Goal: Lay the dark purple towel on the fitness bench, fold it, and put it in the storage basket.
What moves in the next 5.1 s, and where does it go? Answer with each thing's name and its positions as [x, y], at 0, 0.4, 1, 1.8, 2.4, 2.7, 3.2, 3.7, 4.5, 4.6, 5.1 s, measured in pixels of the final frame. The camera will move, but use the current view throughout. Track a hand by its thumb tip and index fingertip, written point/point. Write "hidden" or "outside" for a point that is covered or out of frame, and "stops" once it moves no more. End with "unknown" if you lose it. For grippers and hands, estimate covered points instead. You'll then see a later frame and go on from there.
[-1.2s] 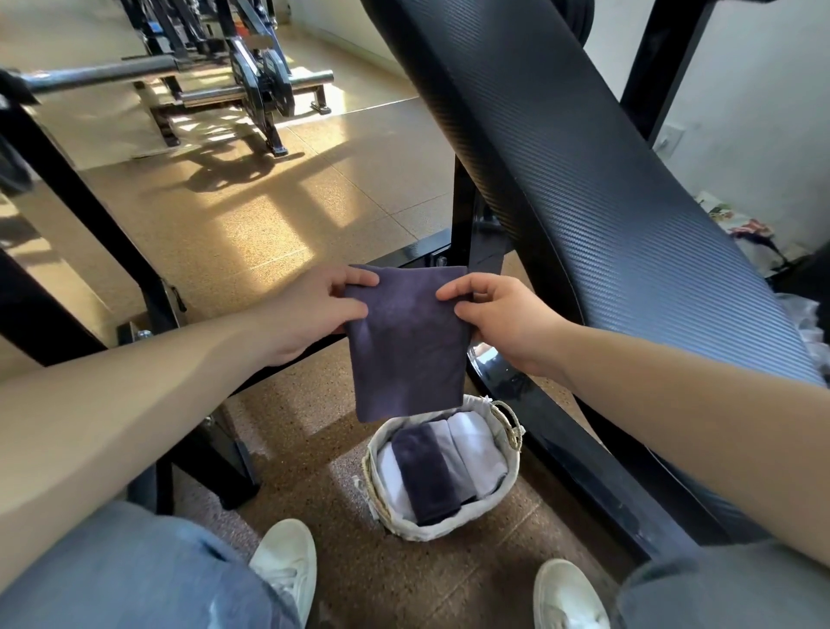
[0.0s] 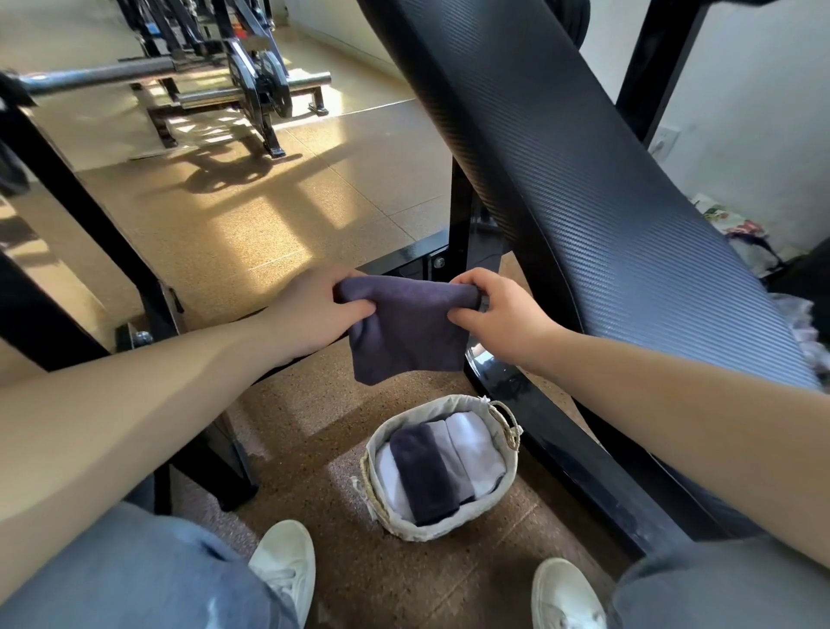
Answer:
dark purple towel: [409, 324] [414, 316] [410, 307] [413, 291] [412, 287] [415, 311] [393, 318] [410, 315] [432, 338] [439, 339] [471, 418]
left hand: [372, 303]/[376, 297] [354, 289]/[372, 287] [373, 330]/[388, 269] [370, 319]/[378, 262] [369, 288]/[358, 235] [397, 281]/[399, 269] [396, 301]/[384, 281] [404, 325]/[417, 245] [423, 341]/[427, 271] [429, 341]/[432, 273] [442, 411]/[441, 379]
right hand: [454, 310]/[447, 292] [465, 287]/[464, 261] [443, 341]/[440, 265] [464, 317]/[451, 264] [456, 303]/[442, 268] [441, 326]/[417, 283] [411, 354]/[392, 303] [425, 324]/[413, 263] [447, 354]/[425, 271] [452, 357]/[432, 272] [487, 430]/[462, 365]

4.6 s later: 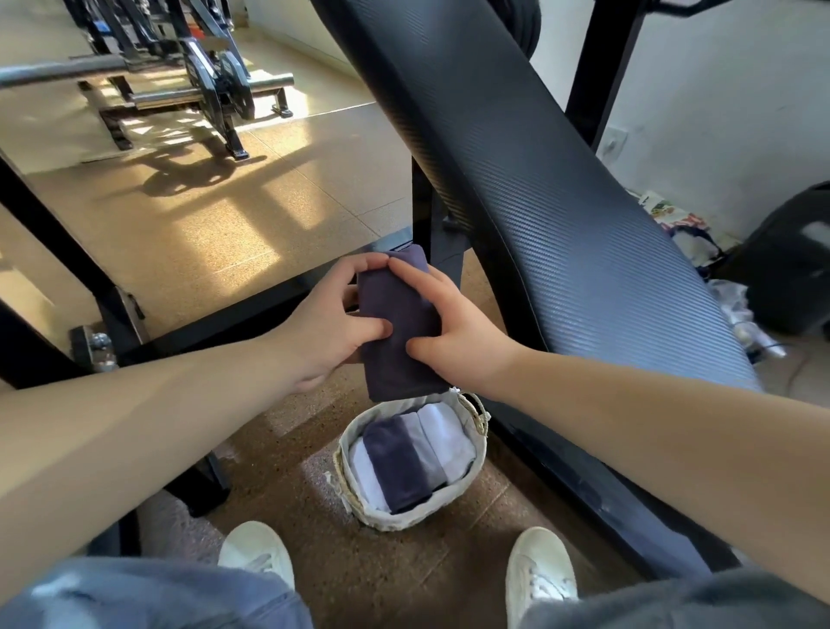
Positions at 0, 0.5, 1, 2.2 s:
dark purple towel: [399, 324] [438, 403] [435, 437] [429, 445]
left hand: [391, 326]/[391, 261] [410, 398]/[408, 368] [394, 467]/[404, 442] [402, 482]/[404, 449]
right hand: [413, 341]/[391, 261] [453, 413]/[428, 354] [444, 446]/[426, 403] [435, 465]/[416, 419]

